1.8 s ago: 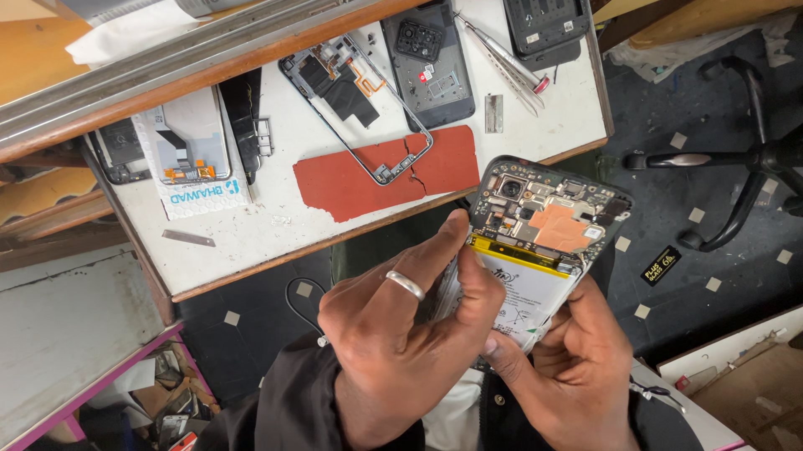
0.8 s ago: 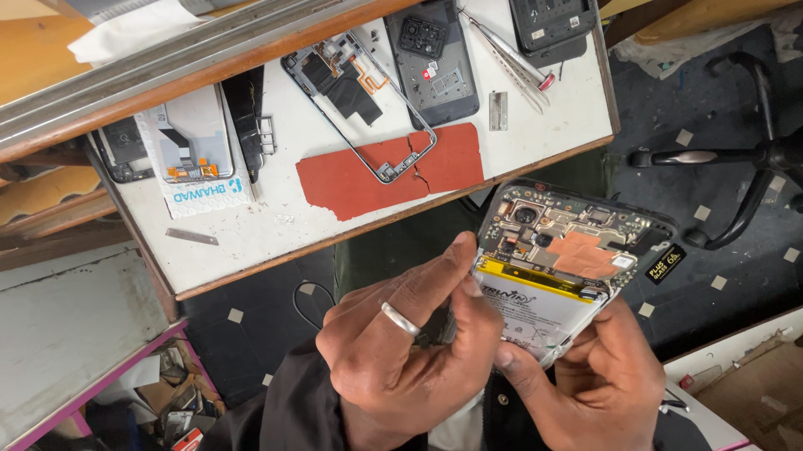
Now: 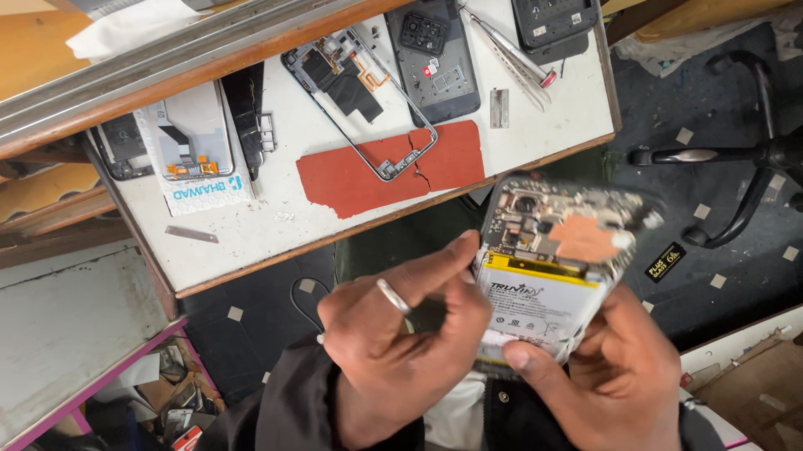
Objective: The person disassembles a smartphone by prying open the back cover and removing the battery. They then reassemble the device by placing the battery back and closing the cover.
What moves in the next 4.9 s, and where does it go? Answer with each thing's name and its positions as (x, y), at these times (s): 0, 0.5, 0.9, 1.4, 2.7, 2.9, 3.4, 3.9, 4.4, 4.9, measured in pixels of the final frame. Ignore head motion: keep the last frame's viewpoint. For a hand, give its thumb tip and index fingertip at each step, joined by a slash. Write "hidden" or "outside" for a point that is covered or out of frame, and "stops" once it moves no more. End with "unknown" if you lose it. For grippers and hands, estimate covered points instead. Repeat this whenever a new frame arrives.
opened smartphone with exposed battery: (552, 273) (408, 295) (401, 285) (459, 274) (469, 262) (467, 260) (460, 246) (465, 256) (464, 266) (471, 267)
thin rectangular metal pry blade: (499, 108) (499, 108) (506, 141) (478, 272) (488, 282) (492, 283) (492, 285) (492, 286) (492, 288) (495, 279)
left hand: (459, 271)/(454, 239) (327, 227)/(444, 211) (317, 217)/(444, 198) (382, 212)/(495, 193) (398, 208)/(503, 188) (394, 208)/(498, 187) (371, 216)/(480, 181) (354, 220)/(491, 193) (368, 239)/(484, 187) (384, 222)/(491, 200)
right hand: (518, 347)/(543, 277) (516, 236)/(511, 238) (499, 157)/(521, 130) (486, 279)/(490, 237) (476, 297)/(482, 267) (470, 306)/(485, 274) (465, 344)/(477, 305) (470, 342)/(475, 317) (477, 309)/(500, 273) (480, 303)/(489, 254)

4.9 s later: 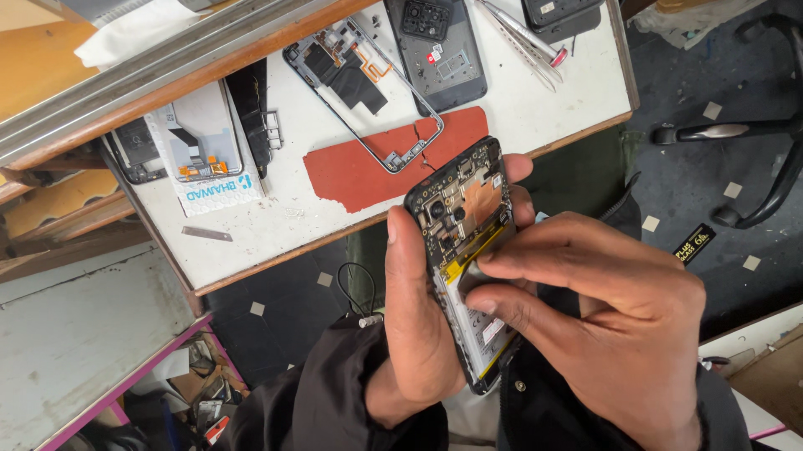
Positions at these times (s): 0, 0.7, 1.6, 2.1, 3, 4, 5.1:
opened smartphone with exposed battery: (469, 261) (476, 254) (475, 249) (469, 249) (479, 218) (472, 208) (432, 218)
thin rectangular metal pry blade: (470, 278) (491, 274) (479, 258) (476, 265) (492, 280) hidden hidden
left hand: (378, 215)/(491, 189) (384, 188)/(511, 183) (391, 201)/(494, 175) (391, 203)/(501, 164) (436, 242)/(507, 157) (455, 248)/(473, 153) (394, 256)/(426, 144)
right hand: (481, 297)/(490, 246) (502, 288)/(507, 251) (488, 273)/(498, 232) (478, 276)/(497, 234) (494, 302)/(509, 265) (481, 285)/(501, 273) (463, 298)/(496, 245)

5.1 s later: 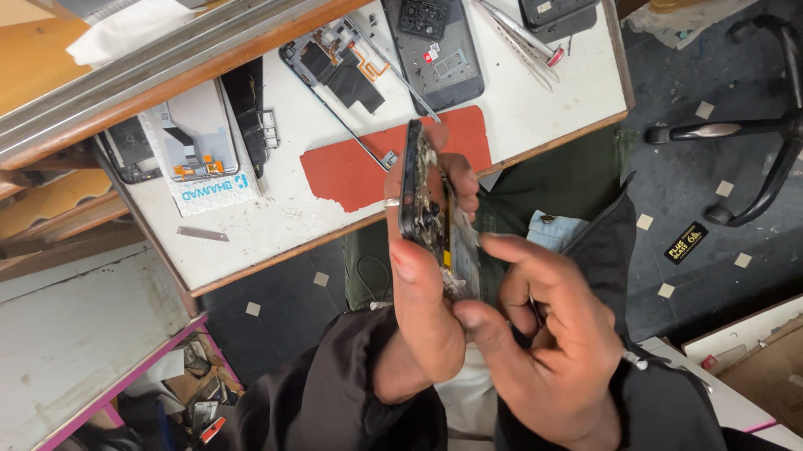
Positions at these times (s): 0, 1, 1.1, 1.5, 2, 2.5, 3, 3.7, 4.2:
opened smartphone with exposed battery: (434, 219) (419, 207) (423, 211) (405, 222) (418, 227) (424, 213) (503, 229) (568, 194) (581, 183)
left hand: (397, 259)/(427, 144) (362, 238)/(435, 125) (373, 248)/(435, 126) (362, 303)/(396, 147) (377, 276)/(432, 141) (369, 240)/(430, 140) (406, 172)/(475, 159) (481, 199)/(475, 199) (495, 205)/(486, 201)
right hand: (464, 300)/(498, 246) (451, 275)/(461, 258) (463, 277)/(467, 271) (459, 297)/(472, 271) (466, 288)/(475, 283) (467, 315)/(481, 304) (523, 240)/(485, 236) (559, 217)/(535, 208) (548, 219)/(537, 217)

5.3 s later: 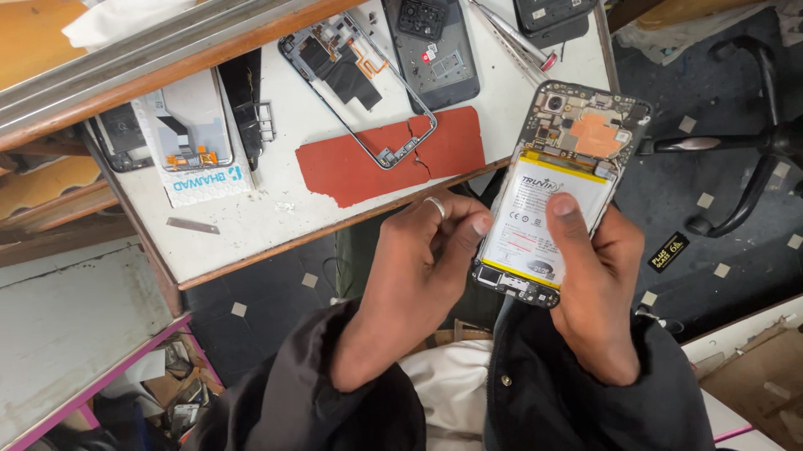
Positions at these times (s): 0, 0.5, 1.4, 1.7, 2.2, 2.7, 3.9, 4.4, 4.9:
opened smartphone with exposed battery: (560, 194) (569, 198) (552, 206) (549, 208) (538, 227) (548, 236) (470, 265) (478, 293) (494, 302)
thin rectangular metal pry blade: hidden hidden hidden hidden hidden hidden hidden (600, 251) (513, 239)
left hand: (477, 222)/(477, 222) (477, 225)/(472, 222) (477, 231)/(475, 230) (479, 229)/(461, 234) (490, 242)/(462, 286) (491, 246)/(458, 261) (446, 250)/(519, 215) (446, 296)/(531, 242) (474, 314)/(533, 245)
right hand: (568, 203)/(539, 196) (552, 222)/(525, 224) (566, 212)/(530, 203) (554, 224)/(521, 212) (560, 232)/(516, 223) (544, 268)/(517, 250) (571, 342)/(498, 288) (616, 254)/(670, 180) (551, 263)/(545, 236)

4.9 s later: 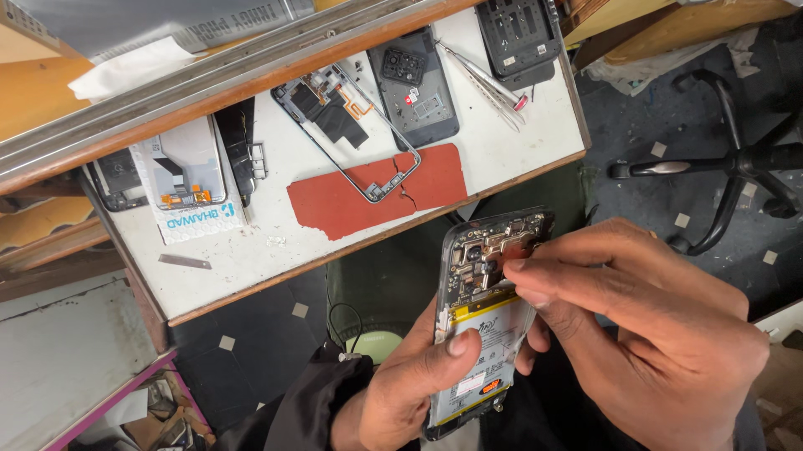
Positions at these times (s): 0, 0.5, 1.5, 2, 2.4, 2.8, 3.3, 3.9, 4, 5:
opened smartphone with exposed battery: (484, 319) (487, 326) (483, 319) (482, 309) (472, 296) (481, 285) (495, 302) (447, 322) (436, 322) (422, 260)
thin rectangular metal pry blade: (499, 259) (503, 270) (497, 276) (569, 278) hidden hidden hidden (555, 201) (551, 183) (490, 135)
left hand: (464, 331)/(520, 264) (469, 338)/(532, 295) (475, 334)/(523, 284) (487, 329)/(513, 264) (482, 311)/(493, 241) (487, 315)/(500, 254) (484, 331)/(517, 268) (437, 313)/(489, 260) (436, 315)/(477, 260) (376, 225)/(463, 194)
right hand: (536, 281)/(528, 256) (533, 301)/(524, 267) (518, 296)/(520, 273) (561, 292)/(550, 253) (486, 290)/(494, 266) (486, 280)/(500, 273) (497, 297)/(513, 299) (558, 194)/(554, 157) (552, 187)/(548, 153) (522, 166)/(526, 168)

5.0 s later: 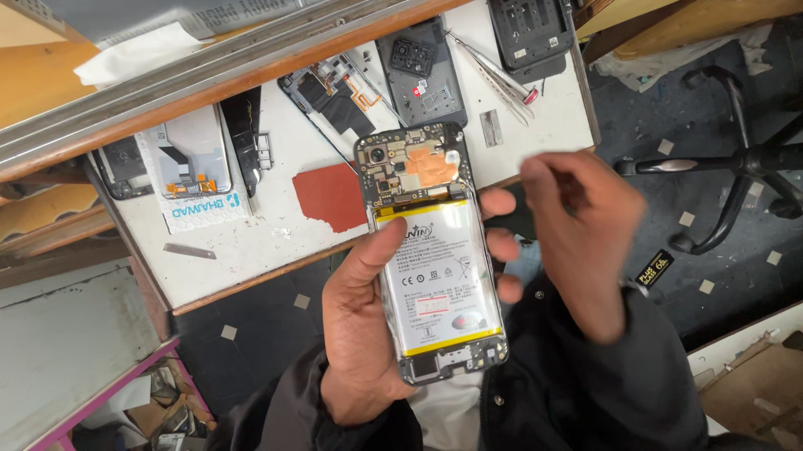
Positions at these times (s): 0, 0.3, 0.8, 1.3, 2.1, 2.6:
opened smartphone with exposed battery: (430, 253) (437, 250) (439, 264) (446, 272) (450, 282) (451, 292)
left hand: (385, 217)/(472, 187) (420, 247)/(487, 180) (413, 249)/(499, 198) (406, 251)/(519, 223) (402, 275)/(469, 253) (440, 316)/(468, 254)
right hand: (530, 161)/(534, 163) (495, 327)/(518, 271) (524, 272)/(504, 287) (527, 295)/(522, 300) (561, 301)/(516, 276) (482, 311)/(536, 301)

